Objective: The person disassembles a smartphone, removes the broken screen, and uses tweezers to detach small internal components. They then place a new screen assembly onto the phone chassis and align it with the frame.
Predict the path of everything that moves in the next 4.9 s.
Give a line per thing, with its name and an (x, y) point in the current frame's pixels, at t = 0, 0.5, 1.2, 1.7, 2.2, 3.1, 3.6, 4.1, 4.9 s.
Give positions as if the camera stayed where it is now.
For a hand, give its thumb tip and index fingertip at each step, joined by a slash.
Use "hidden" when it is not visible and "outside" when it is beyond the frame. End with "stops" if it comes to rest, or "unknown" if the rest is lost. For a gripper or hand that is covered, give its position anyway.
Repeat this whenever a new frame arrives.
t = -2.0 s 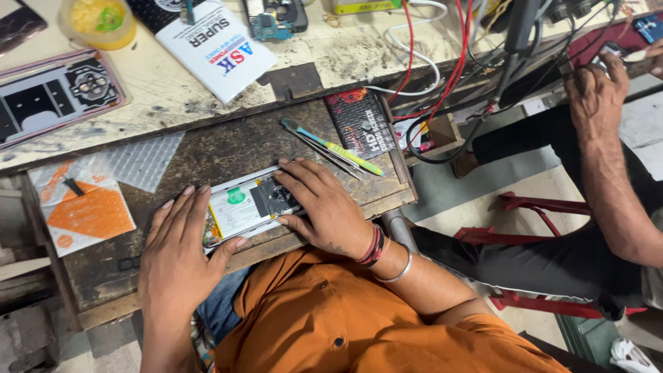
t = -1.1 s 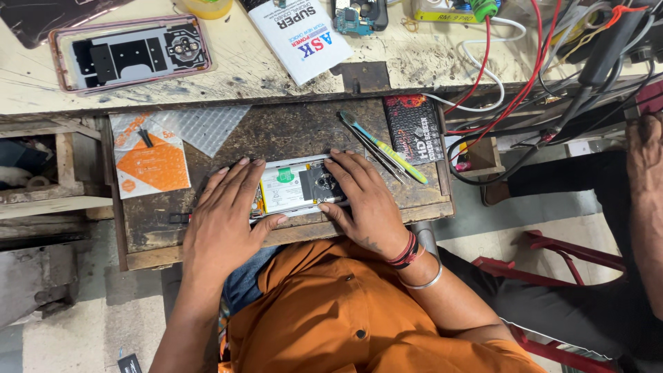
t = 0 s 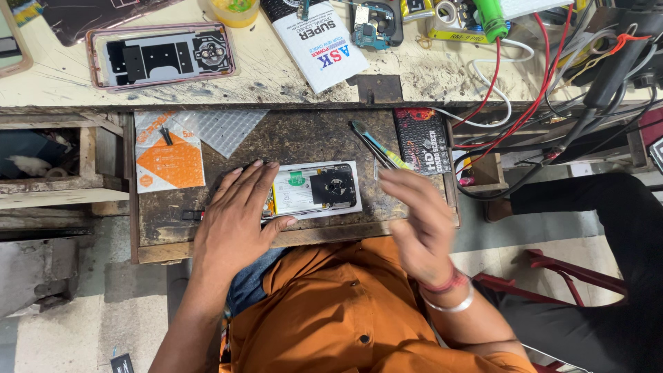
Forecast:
smartphone chassis with battery: (308, 190) (308, 189) (307, 190) (307, 192) (307, 193) (312, 197) (306, 148) (309, 154) (304, 163)
cracked phone screen with gray backing: hidden hidden hidden hidden hidden hidden (306, 148) (309, 154) (304, 163)
left hand: (296, 220)/(271, 164) (295, 220)/(270, 164) (297, 221)/(273, 163) (297, 223)/(272, 165) (298, 227)/(270, 167) (322, 231)/(318, 175) (267, 139)/(321, 134) (270, 142)/(332, 133) (260, 140)/(331, 141)
right hand: (387, 222)/(381, 185) outside (330, 217)/(337, 166) (335, 218)/(343, 166) (470, 321)/(422, 354) (433, 218)/(413, 217) (371, 193)/(373, 171) (384, 195)/(383, 182) (383, 197)/(385, 191)

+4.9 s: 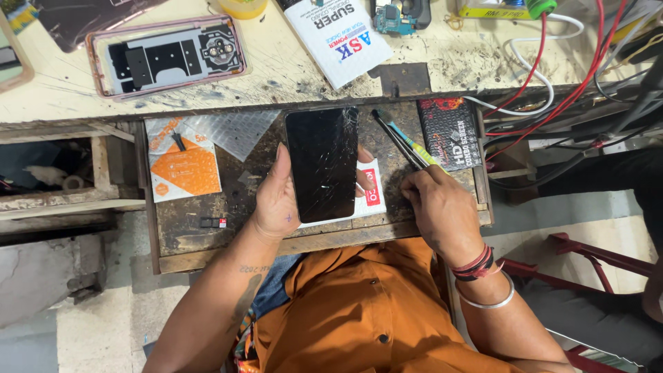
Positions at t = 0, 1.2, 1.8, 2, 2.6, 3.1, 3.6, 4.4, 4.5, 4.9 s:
smartphone chassis with battery: (323, 165) (335, 179) (335, 179) (336, 179) (339, 183) (349, 184) (341, 197) (330, 210) stops
cracked phone screen with gray backing: (323, 165) (335, 179) (335, 179) (336, 179) (339, 185) (347, 192) hidden hidden hidden hidden
small metal pry blade: hidden (382, 139) (383, 138) (382, 138) (385, 152) (387, 176) (360, 195) (354, 215) stops
left hand: (276, 143)/(351, 139) (297, 158)/(361, 157) (299, 158)/(362, 164) (300, 158)/(362, 163) (306, 164)/(366, 164) (319, 199)/(370, 163) (338, 205)/(339, 192) (349, 229)/(340, 212) (352, 226)/(339, 211) (362, 219)/(341, 198)
right hand: (406, 193)/(408, 187) (390, 143)/(393, 133) (394, 145)/(396, 133) (393, 145)/(395, 132) (393, 155)/(397, 147) (393, 180)/(400, 170) (373, 196)/(376, 187) (361, 218)/(371, 208) (361, 218)/(370, 208) (364, 210)/(367, 202)

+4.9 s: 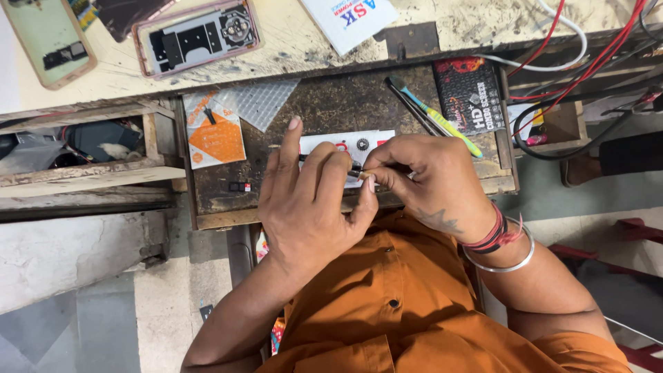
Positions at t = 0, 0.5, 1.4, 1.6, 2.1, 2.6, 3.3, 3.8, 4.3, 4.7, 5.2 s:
smartphone chassis with battery: (331, 166) (332, 169) (335, 181) (330, 181) (320, 180) (305, 176) (289, 177) (335, 168) (340, 163) (344, 160) (346, 151)
cracked phone screen with gray backing: hidden hidden hidden (330, 187) (319, 186) (306, 186) (292, 187) (335, 178) stops
small metal pry blade: (357, 173) (356, 178) (355, 186) (352, 187) (348, 187) (348, 189) (351, 186) (396, 183) hidden hidden hidden
left hand: (366, 178)/(344, 157) (362, 165)/(341, 162) (338, 174)/(322, 177) (333, 175)/(315, 176) (321, 174)/(300, 182) (281, 170)/(256, 183) (241, 175)/(220, 185) (288, 161)/(275, 162) (292, 168)/(283, 161) (294, 168)/(286, 157) (297, 167)/(292, 146)
right hand: (371, 172)/(374, 164) (371, 193)/(374, 183) (363, 193)/(366, 186) (359, 198)/(361, 189) (354, 192)/(357, 185) (352, 195)/(357, 187) (359, 189)/(363, 184) (402, 184)/(402, 177) (402, 182)/(404, 173) (400, 185)/(406, 177) (413, 151)/(411, 135)

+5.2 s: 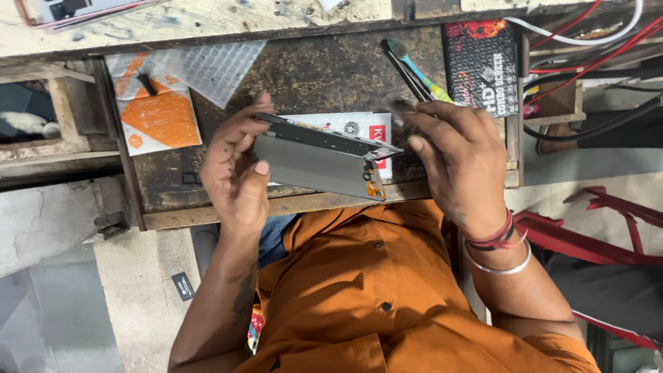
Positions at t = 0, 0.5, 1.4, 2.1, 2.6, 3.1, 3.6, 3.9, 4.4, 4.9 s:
smartphone chassis with battery: (329, 136) (333, 127) (365, 88) (349, 115) (303, 167) (288, 183) (284, 191) stops
cracked phone screen with gray backing: (317, 169) (316, 167) (317, 152) (312, 156) (284, 194) hidden hidden hidden hidden hidden
left hand: (267, 156)/(261, 127) (269, 163)/(251, 109) (302, 156)/(317, 152) (307, 171)/(306, 140) (312, 193)/(292, 115) (287, 223)/(284, 123) (288, 233)/(284, 131) (288, 236)/(282, 134) (271, 246)/(289, 131) (276, 244)/(288, 127)
right hand: (410, 138)/(410, 119) (370, 140)/(376, 126) (404, 124)/(405, 110) (385, 144)/(394, 128) (357, 198)/(359, 161) (373, 195)/(370, 182) (370, 205)/(366, 191) (369, 209)/(364, 191) (373, 208)/(370, 201) (370, 207)/(368, 190)

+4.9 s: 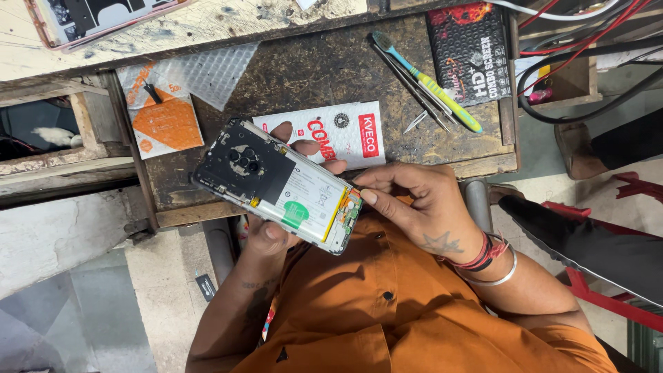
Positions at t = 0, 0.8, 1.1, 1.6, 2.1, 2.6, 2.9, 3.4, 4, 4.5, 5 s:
smartphone chassis with battery: (280, 185) (334, 119) (337, 117) (339, 114) (338, 114) (332, 124) (310, 156) (302, 163) (301, 146) (305, 128) (305, 131)
cracked phone screen with gray backing: hidden (290, 171) (292, 173) (292, 176) (292, 178) (290, 172) (294, 180) (295, 167) (295, 150) (301, 132) (299, 136)
left hand: (271, 233)/(283, 124) (300, 171)/(299, 147) (301, 175)/(298, 150) (302, 181)/(297, 151) (300, 183)/(296, 154) (292, 166)/(300, 131) (280, 157)/(293, 114) (295, 145)/(296, 108) (304, 160)/(283, 106) (315, 146)/(287, 90) (317, 148)/(289, 89)
right hand: (365, 197)/(362, 182) (381, 166)/(376, 163) (386, 162)/(371, 158) (394, 159)/(375, 150) (394, 157)/(369, 146) (385, 172)/(382, 158) (354, 201)/(342, 163) (359, 212)/(327, 174) (336, 206)/(332, 155) (350, 184)/(334, 140) (350, 192)/(336, 141)

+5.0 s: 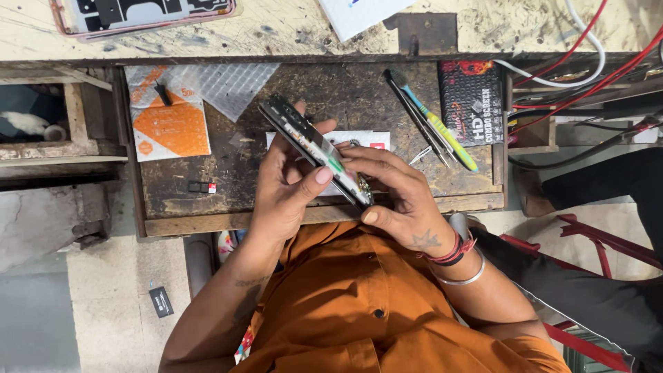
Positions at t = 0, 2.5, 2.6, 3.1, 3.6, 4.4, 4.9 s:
left hand: (327, 170)/(300, 108) (347, 176)/(355, 156) (347, 177)/(355, 158) (334, 176)/(344, 160) (332, 175)/(343, 161) (352, 173)/(360, 161) (362, 177)/(367, 164)

